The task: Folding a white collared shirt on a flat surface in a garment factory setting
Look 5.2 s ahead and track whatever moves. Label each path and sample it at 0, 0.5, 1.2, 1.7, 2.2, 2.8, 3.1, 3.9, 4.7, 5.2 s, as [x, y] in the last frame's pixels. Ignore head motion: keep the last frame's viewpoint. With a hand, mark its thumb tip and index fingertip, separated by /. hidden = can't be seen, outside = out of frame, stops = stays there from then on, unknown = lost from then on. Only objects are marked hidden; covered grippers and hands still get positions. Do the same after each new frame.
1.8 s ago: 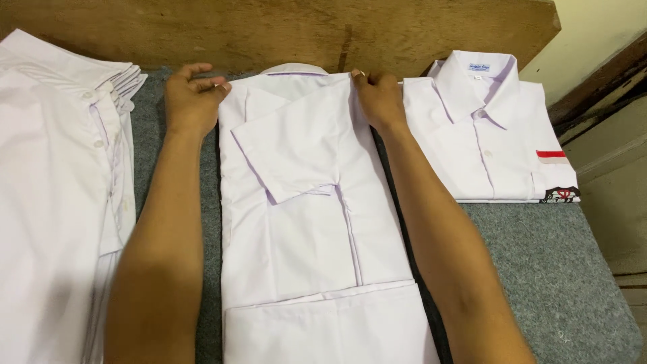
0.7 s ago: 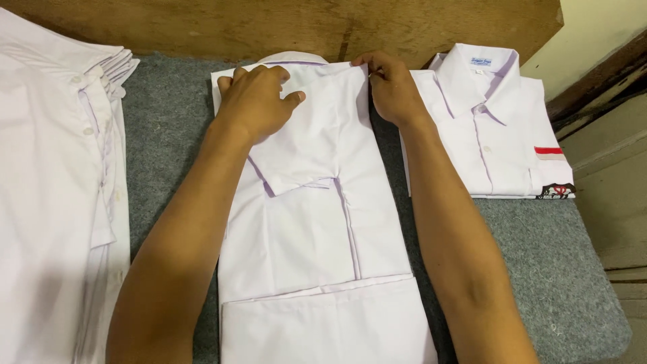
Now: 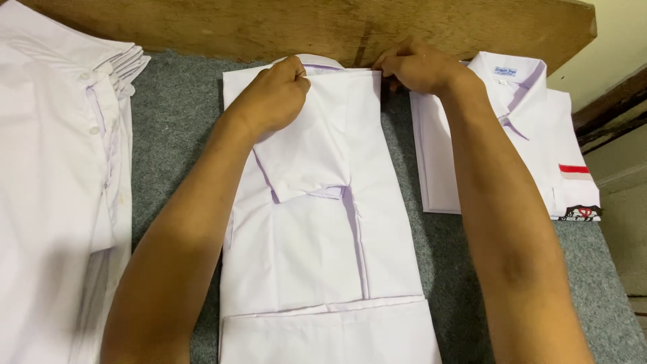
left hand: [299, 80]/[296, 92] [309, 93]/[292, 95] [283, 96]/[249, 64] [308, 159]/[297, 124] outside/[321, 350] outside outside/[305, 363] outside outside/[268, 356] outside
right hand: [389, 68]/[371, 77] [374, 68]/[370, 67] [371, 71]/[376, 64] [315, 163]/[324, 136] outside/[325, 324] outside/[335, 358] outside/[338, 358] outside/[369, 357] outside/[394, 361] outside

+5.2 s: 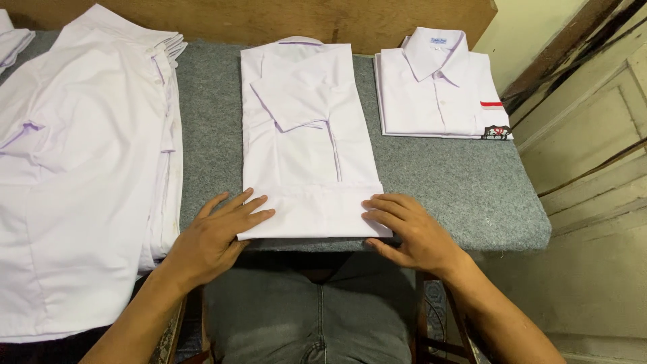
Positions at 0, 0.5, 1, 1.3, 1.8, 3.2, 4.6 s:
white collared shirt: [308, 140] [308, 138] [305, 129] [304, 128] [308, 123] [307, 140] [309, 140]
left hand: [257, 237]/[272, 216] [243, 236]/[265, 214] [248, 207]/[246, 219] [246, 202]/[239, 211] [248, 201]/[229, 173] [278, 254]/[263, 199] [253, 240]/[248, 259]
right hand: [370, 243]/[365, 219] [385, 222]/[370, 210] [376, 192]/[380, 197] [373, 180]/[377, 188] [368, 182]/[381, 169] [357, 255]/[353, 213] [385, 215]/[390, 199]

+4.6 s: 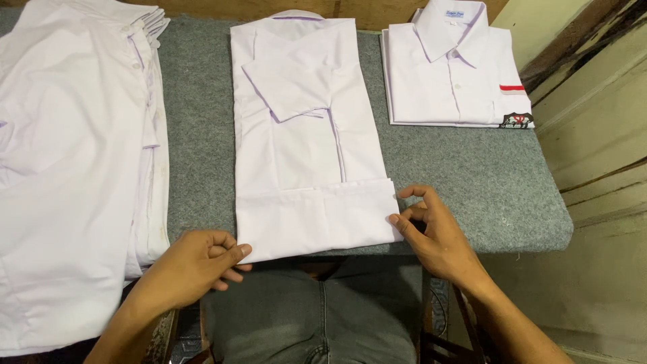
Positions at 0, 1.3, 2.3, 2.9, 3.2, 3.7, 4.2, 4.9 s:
left hand: [249, 246]/[243, 267] [245, 260]/[234, 283] [280, 260]/[309, 228] [259, 222]/[264, 207] [238, 225]/[238, 215] [240, 208]/[242, 207] [301, 262]/[297, 206] [297, 257]/[310, 207]
right hand: [392, 218]/[398, 199] [399, 220]/[400, 209] [335, 278]/[322, 235] [327, 241]/[316, 218] [264, 226]/[254, 204] [265, 208]/[276, 208] [332, 253]/[329, 211] [333, 256]/[318, 225]

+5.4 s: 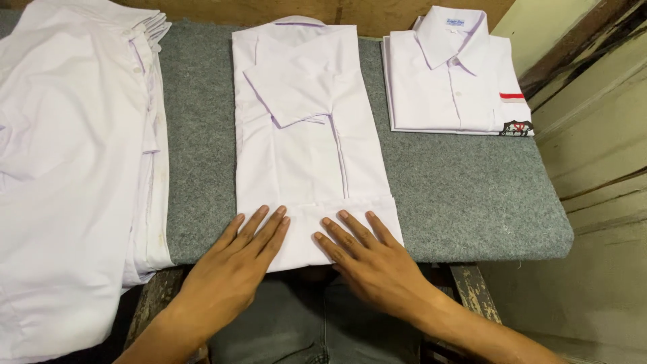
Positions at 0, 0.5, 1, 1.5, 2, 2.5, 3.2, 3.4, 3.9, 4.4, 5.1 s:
white collared shirt: [308, 140] [305, 130] [301, 93] [299, 76] [301, 79] [299, 67] stops
left hand: [242, 272]/[286, 224] [229, 243]/[253, 224] [224, 44]/[209, 68] [234, 12]/[228, 33] [235, 18]/[236, 31] [215, 78]/[224, 101] [238, 107]/[239, 113] [238, 110]/[238, 118] [239, 109]/[242, 122] [236, 113]/[235, 123] [238, 97]/[235, 103]
right hand: [339, 267]/[317, 238] [394, 242]/[383, 228] [379, 33]/[377, 30] [353, 1]/outside [350, 13]/[351, 12] [382, 95]/[385, 110] [366, 110]/[362, 116] [367, 108]/[366, 116] [363, 110]/[365, 119] [367, 111]/[367, 125] [364, 109]/[370, 115]

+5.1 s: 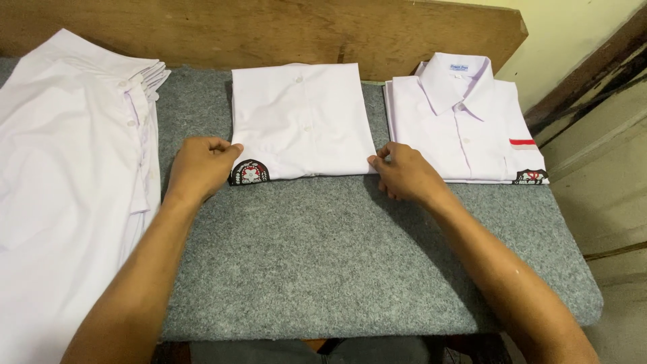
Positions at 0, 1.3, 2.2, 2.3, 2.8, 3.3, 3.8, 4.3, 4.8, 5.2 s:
left hand: [238, 149]/[235, 153] [296, 151]/[284, 126] [298, 100]/[287, 79] [298, 100]/[287, 79] [297, 99]/[284, 80] [254, 77]/[233, 70] [238, 93]/[233, 98] [232, 88]/[218, 91] [218, 97]/[224, 106] [230, 83]/[233, 87]
right hand: [372, 161]/[377, 165] [296, 138]/[298, 119] [298, 91]/[299, 78] [299, 90]/[298, 78] [299, 89]/[299, 79] [322, 76]/[330, 66] [346, 84]/[355, 89] [350, 79]/[358, 84] [356, 87]/[362, 97] [352, 93]/[361, 84]

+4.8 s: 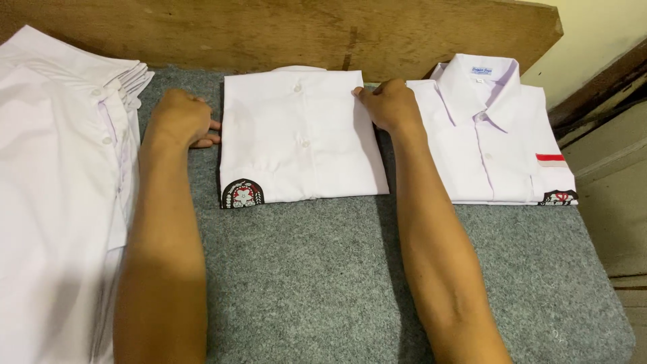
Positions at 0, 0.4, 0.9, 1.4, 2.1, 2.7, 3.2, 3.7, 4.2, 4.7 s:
white collared shirt: [300, 136] [302, 137] [301, 135] [301, 137] [324, 110] [302, 140] [303, 148] [303, 141] stops
left hand: [209, 106]/[216, 114] [222, 89]/[225, 92] [242, 75]/[236, 70] outside/[286, 22] [132, 43]/[235, 49] [228, 84]/[230, 64] [231, 106]/[230, 97] [238, 89]/[232, 91] [229, 88]/[227, 91] [233, 84]/[219, 68]
right hand: [364, 92]/[371, 104] [360, 99]/[371, 89] [346, 77]/[347, 64] [274, 75]/[294, 55] [382, 9]/[368, 8] [366, 86]/[357, 84] [354, 92]/[358, 88] [357, 78]/[365, 83] [354, 79]/[360, 82] [360, 77]/[370, 63]

